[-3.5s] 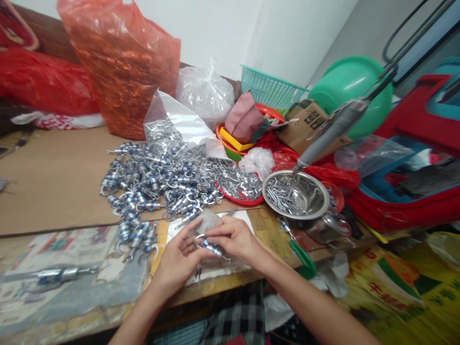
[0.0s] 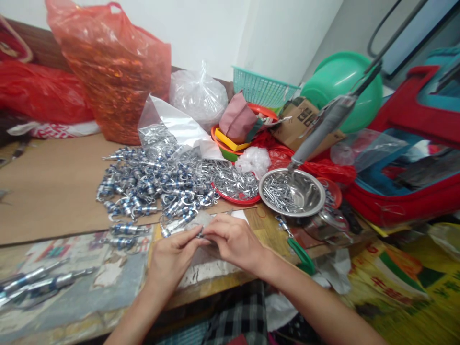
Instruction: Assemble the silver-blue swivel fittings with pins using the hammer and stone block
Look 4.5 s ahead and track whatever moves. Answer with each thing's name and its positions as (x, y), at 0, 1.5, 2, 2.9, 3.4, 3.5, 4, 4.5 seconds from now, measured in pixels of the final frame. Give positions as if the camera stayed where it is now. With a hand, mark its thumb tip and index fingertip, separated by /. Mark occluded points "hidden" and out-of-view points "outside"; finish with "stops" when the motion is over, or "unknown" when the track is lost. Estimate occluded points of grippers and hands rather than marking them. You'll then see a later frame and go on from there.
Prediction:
wooden-handled hammer: (258, 245) (258, 245) (258, 245) (258, 245) (259, 244) (260, 244) (261, 244) (237, 231)
silver-blue swivel fitting: (202, 235) (213, 252) (208, 245) stops
left hand: (201, 237)/(205, 230) (209, 250)/(214, 253) (212, 248)/(204, 228) (208, 250)/(191, 236) stops
right hand: (208, 233)/(201, 238) (216, 260)/(213, 257) (217, 238)/(215, 240) (232, 194)/(230, 191) (206, 240)/(206, 242) (201, 239)/(201, 240) (240, 233)/(239, 221) (221, 233)/(221, 220)

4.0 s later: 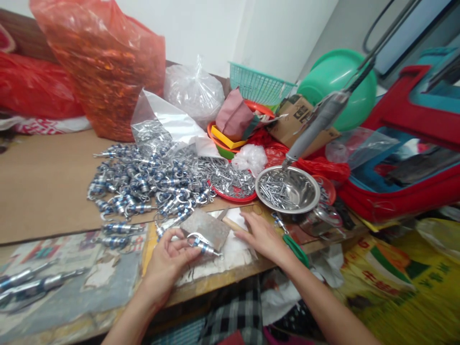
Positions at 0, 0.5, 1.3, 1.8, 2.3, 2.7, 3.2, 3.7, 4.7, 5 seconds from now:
wooden-handled hammer: (257, 241) (234, 228) (241, 239) (262, 254) (253, 237) (264, 244) stops
silver-blue swivel fitting: (203, 246) (203, 246) (205, 246) (205, 246) (205, 246) (207, 247) (206, 240) (209, 240) (201, 244) (203, 243)
left hand: (203, 248)/(185, 237) (202, 248)/(185, 237) (202, 248)/(184, 238) (203, 249)/(184, 239) (199, 248)/(200, 245) (200, 247)/(202, 248) (200, 243)/(202, 237) (200, 241)/(202, 239) (204, 244)/(198, 228) (202, 240)/(189, 220)
right hand: (236, 231)/(235, 219) (217, 231)/(217, 218) (224, 234)/(218, 216) (251, 255)/(232, 239) (239, 216)/(234, 213) (224, 189)/(221, 187) (209, 229)/(205, 227) (207, 248)/(204, 235) (205, 254)/(202, 245) (231, 195)/(224, 192)

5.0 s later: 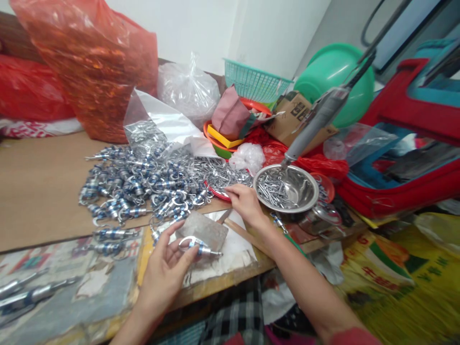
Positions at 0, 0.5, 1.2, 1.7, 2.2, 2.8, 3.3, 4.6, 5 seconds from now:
wooden-handled hammer: (255, 242) (255, 242) (255, 242) (255, 242) (254, 242) (259, 257) (257, 239) (265, 248) (265, 248)
silver-blue swivel fitting: (200, 247) (202, 254) (200, 252) (199, 250) (201, 253) (201, 252) (202, 251) (199, 251) (209, 252)
left hand: (198, 245)/(185, 224) (201, 251)/(185, 231) (198, 251)/(181, 235) (199, 251)/(180, 236) (198, 250)/(180, 236) (199, 251)/(180, 236) (197, 250)/(197, 249) (196, 253)/(195, 236) (199, 257)/(201, 254)
right hand: (228, 196)/(221, 194) (230, 192)/(226, 191) (200, 241)/(197, 243) (200, 239)/(192, 238) (243, 236)/(241, 228) (245, 256)/(220, 236) (244, 229)/(238, 220) (208, 248)/(198, 245) (210, 268)/(210, 245)

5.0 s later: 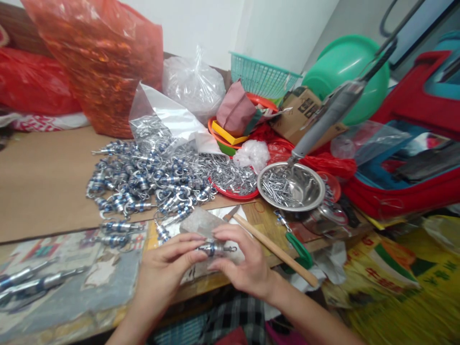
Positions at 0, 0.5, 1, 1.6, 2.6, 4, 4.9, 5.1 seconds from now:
wooden-handled hammer: (270, 245) (270, 245) (270, 245) (270, 245) (263, 238) (261, 234) stops
silver-blue swivel fitting: (213, 247) (210, 248) (205, 246) (205, 243) (204, 244) outside hidden hidden
silver-blue swivel fitting: (114, 241) (114, 241) (114, 241) (114, 241) (114, 241) (115, 242) (201, 237) (197, 238)
left hand: (203, 251)/(206, 248) (203, 249)/(207, 251) (204, 249)/(191, 226) (205, 245)/(189, 221) (205, 247)/(190, 223) (97, 253)/(112, 239) (196, 235)/(195, 230) (194, 233)/(191, 222)
right hand: (214, 262)/(215, 240) (222, 258)/(205, 259) (231, 193)/(226, 191) (219, 205)/(216, 203) (248, 231)/(246, 218) (239, 207)/(231, 200) (236, 183)/(233, 177) (239, 178)/(237, 176)

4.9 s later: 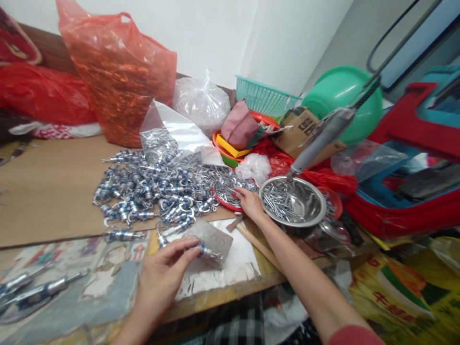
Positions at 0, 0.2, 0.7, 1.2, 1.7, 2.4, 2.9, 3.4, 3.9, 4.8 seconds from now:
silver-blue swivel fitting: (203, 250) (199, 250) (201, 246) (205, 254) stops
left hand: (198, 247)/(197, 242) (197, 245)/(193, 234) (200, 244)/(195, 239) (200, 251)/(200, 246) (197, 253)/(200, 241) (201, 257)/(206, 249) (200, 256)/(202, 255) (203, 259)/(188, 233) stops
right hand: (238, 195)/(235, 189) (242, 190)/(239, 188) (249, 200)/(246, 195) (238, 193)/(236, 195) (219, 218)/(221, 206) (206, 253)/(218, 238) (221, 269)/(205, 267) (215, 238)/(212, 238) (242, 203)/(237, 198) (202, 249)/(194, 248)

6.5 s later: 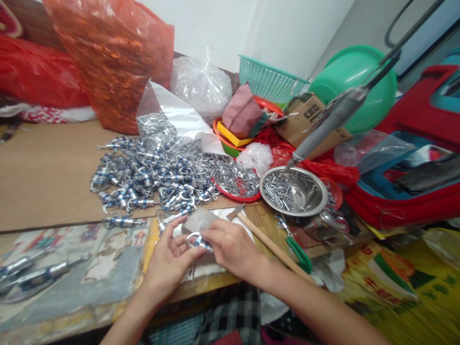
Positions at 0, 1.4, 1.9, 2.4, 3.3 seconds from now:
wooden-handled hammer: (270, 243) (259, 247) (259, 239) (257, 240) (269, 249)
silver-blue swivel fitting: (203, 243) (205, 244) (207, 245) (210, 253) (208, 251)
left hand: (206, 246)/(188, 217) (206, 246)/(188, 218) (205, 246)/(204, 243) (203, 248)/(206, 246) (207, 254)/(208, 241)
right hand: (208, 238)/(200, 240) (252, 252)/(232, 231) (246, 221)/(242, 220) (241, 215)/(233, 205) (212, 250)/(210, 251)

